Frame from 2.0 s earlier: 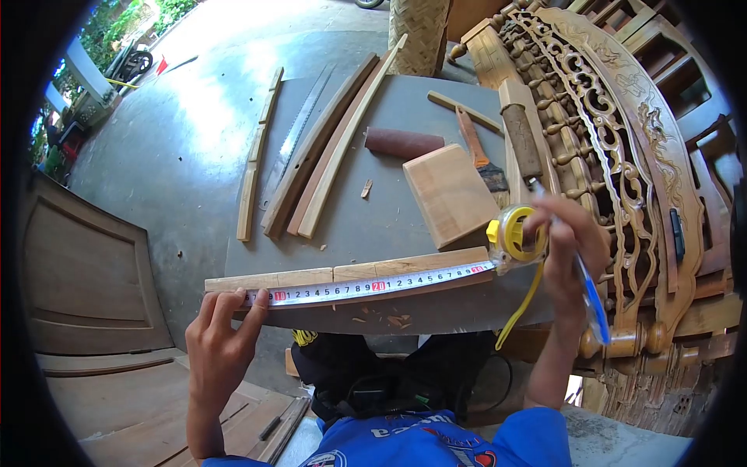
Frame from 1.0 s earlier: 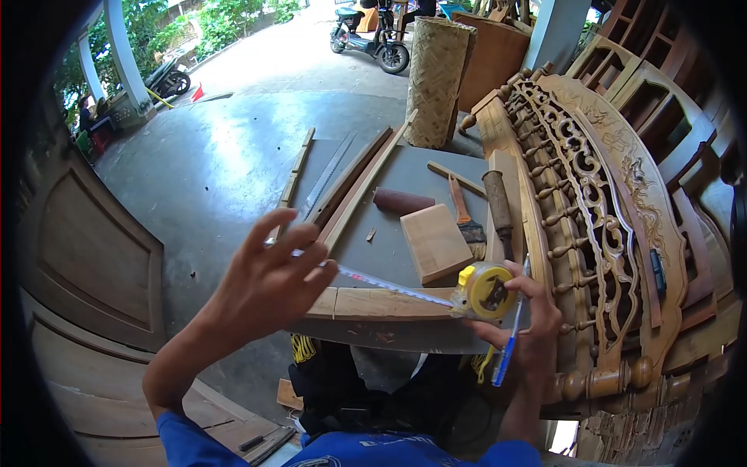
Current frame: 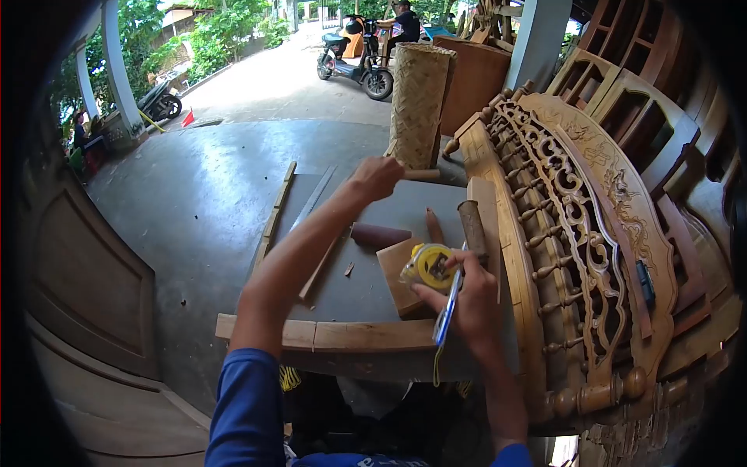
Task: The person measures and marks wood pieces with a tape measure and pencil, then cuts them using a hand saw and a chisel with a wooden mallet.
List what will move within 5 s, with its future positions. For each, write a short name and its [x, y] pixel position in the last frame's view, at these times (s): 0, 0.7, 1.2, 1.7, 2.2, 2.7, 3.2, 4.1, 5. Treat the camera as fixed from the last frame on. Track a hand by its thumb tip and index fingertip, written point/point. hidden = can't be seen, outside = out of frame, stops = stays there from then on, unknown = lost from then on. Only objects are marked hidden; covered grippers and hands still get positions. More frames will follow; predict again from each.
yellow tape measure: [432, 267] [414, 257] stops
blue ballpoint pen: [449, 301] [374, 322] [360, 344] [366, 315] [338, 297] [334, 301] [331, 308] [321, 323] [317, 300]
long marked wooden beam: [329, 335] [329, 335] [343, 334] stops
short thin wooden stick: [414, 175] [273, 311] [282, 327] [281, 320] [285, 318] stops
left hand: [391, 181]/[390, 178] [279, 333]/[280, 296] [275, 336]/[290, 307] [286, 357]/[284, 306] [292, 359]/[285, 298] [292, 358]/[287, 300] [292, 356]/[287, 304] [295, 359]/[284, 303] [296, 362]/[285, 306]
right hand: [420, 288]/[451, 266] [328, 307]/[345, 292] [340, 352]/[343, 320] [325, 307]/[332, 302] [287, 301]/[309, 310] [289, 302]/[304, 309] [289, 306]/[299, 309] [281, 326]/[291, 325] [283, 320]/[299, 322]

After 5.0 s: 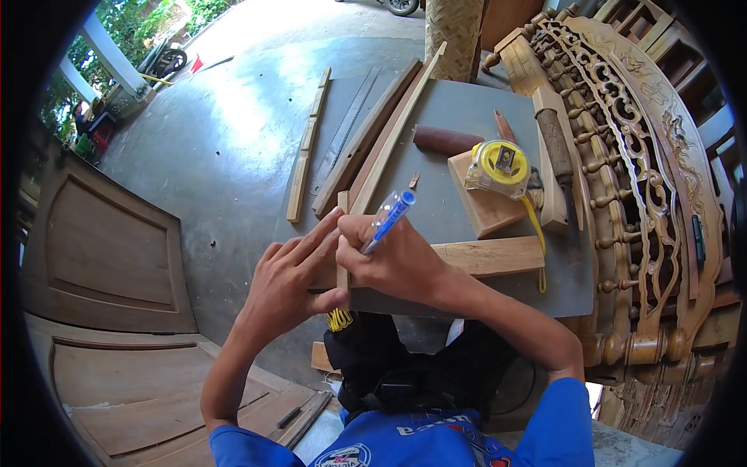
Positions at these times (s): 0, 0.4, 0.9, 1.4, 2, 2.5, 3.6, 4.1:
blue ballpoint pen: [386, 223] [411, 190] [518, 216] [511, 214] [501, 225] [488, 235] [454, 232] [484, 195]
short thin wooden stick: [343, 248] [344, 249] [423, 246] [440, 242] [440, 241] [439, 238] [441, 222] [437, 239]
left hand: [359, 308]/[337, 234] [359, 305]/[340, 226] [438, 302]/[425, 226] [454, 295]/[443, 214] [459, 291]/[441, 214] [461, 291]/[439, 217] [460, 288]/[438, 217] [455, 291]/[434, 220]
right hand: [341, 254]/[362, 255] [354, 204]/[373, 214] [464, 214]/[482, 228] [463, 220]/[472, 225] [461, 229]/[467, 225] [449, 238]/[457, 237] [442, 266]/[452, 250] [457, 219]/[464, 222]

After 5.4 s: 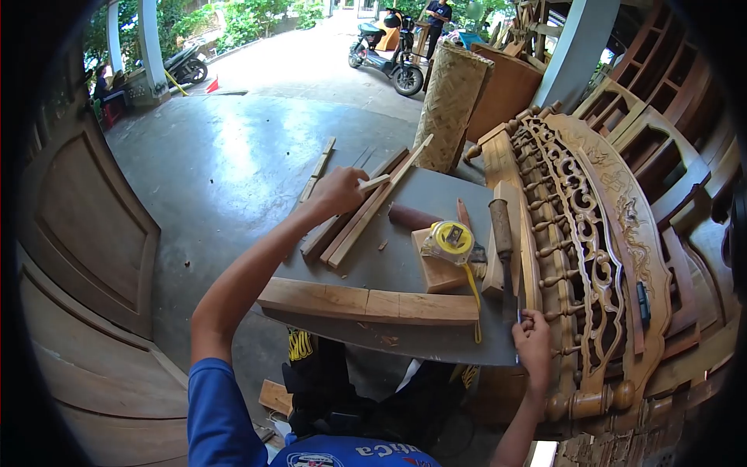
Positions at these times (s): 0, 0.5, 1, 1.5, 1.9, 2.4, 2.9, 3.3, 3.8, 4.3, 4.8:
yellow tape measure: [449, 242] [449, 238] [417, 167] [404, 159] [453, 185] [453, 197] stops
blue ballpoint pen: [519, 321] [506, 339] [512, 338] stops
short thin wooden stick: [371, 183] [376, 192] [382, 201] stops
long metal saw blade: [357, 163] [357, 163] [357, 163] [357, 163] [357, 163] [351, 179] [359, 157] [454, 188] [460, 226] [500, 223] [562, 285]
left hand: [360, 193]/[365, 179] [438, 263]/[467, 213] [414, 193]/[409, 162] [408, 177]/[390, 166] [459, 199]/[441, 181] [361, 176]/[349, 165] [376, 133]/[373, 132] [453, 187]/[455, 183] [473, 224]/[479, 217] [500, 182]/[496, 179] [447, 292]/[461, 243]
right hand: [517, 324]/[522, 315] [512, 323]/[521, 306] [519, 331]/[529, 310] [517, 332]/[521, 315] [518, 331]/[522, 316] [514, 330]/[519, 317] [534, 322]/[536, 312] [511, 226]/[521, 183] [505, 243]/[517, 213] [485, 293]/[479, 258] [502, 347]/[491, 341]

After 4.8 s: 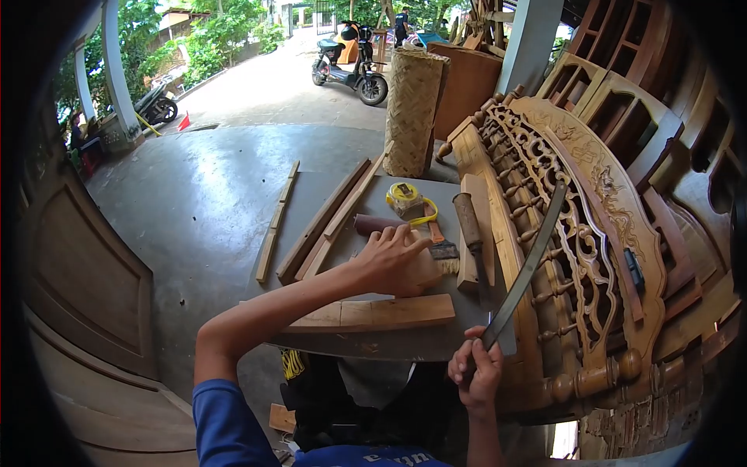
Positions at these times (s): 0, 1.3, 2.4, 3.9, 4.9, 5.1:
long marked wooden beam: [347, 315] [394, 236] [405, 236] [390, 222] [413, 248] [411, 233]
long metal saw blade: [528, 269] [398, 206] [495, 200] [406, 225] [430, 243] [427, 234]
short wide wooden block: [411, 273] [378, 295] stops
left hand: [419, 292]/[427, 243] [391, 259]/[373, 240] [426, 251]/[407, 217] [385, 239]/[373, 221] [416, 273]/[397, 245] [416, 257]/[394, 231]
right hand: [480, 339]/[468, 335] [408, 259]/[417, 230] [486, 264]/[483, 257] [393, 293]/[407, 243] [426, 331]/[439, 279] [428, 307]/[438, 259]

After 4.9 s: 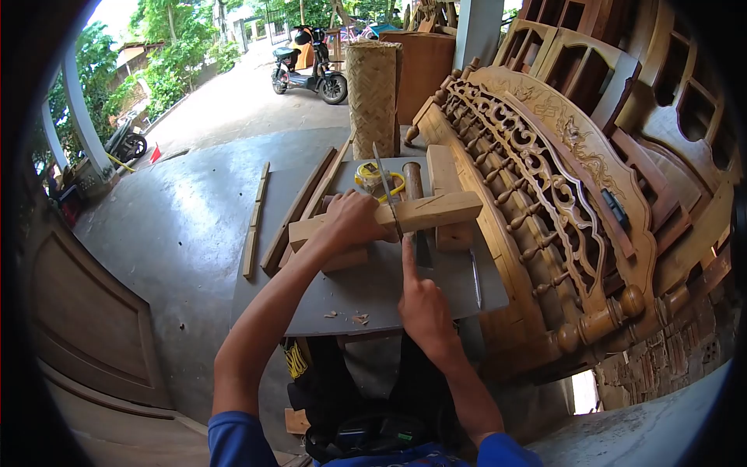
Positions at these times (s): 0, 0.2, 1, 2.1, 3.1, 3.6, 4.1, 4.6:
long marked wooden beam: [386, 219] [382, 206] [380, 205] stops
long metal saw blade: [389, 196] [384, 188] [375, 172] [368, 174] [382, 150] [395, 199] [410, 233] [415, 241]
left hand: [392, 241]/[369, 218] [390, 226]/[366, 207] [375, 223]/[364, 206] [375, 222]/[362, 205] [380, 219]/[367, 201] [372, 223]/[369, 202] [375, 222]/[364, 198] [357, 224]/[351, 199]
right hand: [410, 293]/[413, 238] [408, 270]/[409, 221] [401, 236]/[395, 193] [400, 218]/[395, 185] [396, 214]/[402, 176] [423, 284]/[423, 236] [440, 325]/[442, 280] [445, 323]/[448, 284]

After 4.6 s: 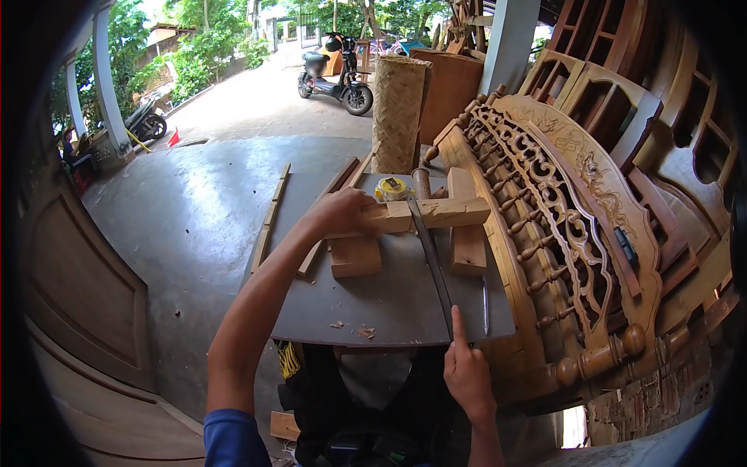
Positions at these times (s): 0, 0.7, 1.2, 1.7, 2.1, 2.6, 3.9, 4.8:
long metal saw blade: [433, 262] [431, 260] [431, 263] [430, 264] [490, 222] [411, 192] [389, 164] [413, 221]
left hand: [376, 237]/[371, 212] [375, 218]/[371, 209] [358, 235]/[358, 221] [391, 234]/[384, 205] [394, 228]/[387, 203] [398, 238]/[387, 217] [394, 213]/[388, 209] [390, 225]/[387, 215]
right hand: [453, 346]/[460, 308] [449, 352]/[460, 308] [446, 353]/[459, 309] [445, 354]/[456, 312] [492, 322]/[507, 277] [417, 273]/[431, 229] [404, 221]/[413, 178] [425, 308]/[433, 256]

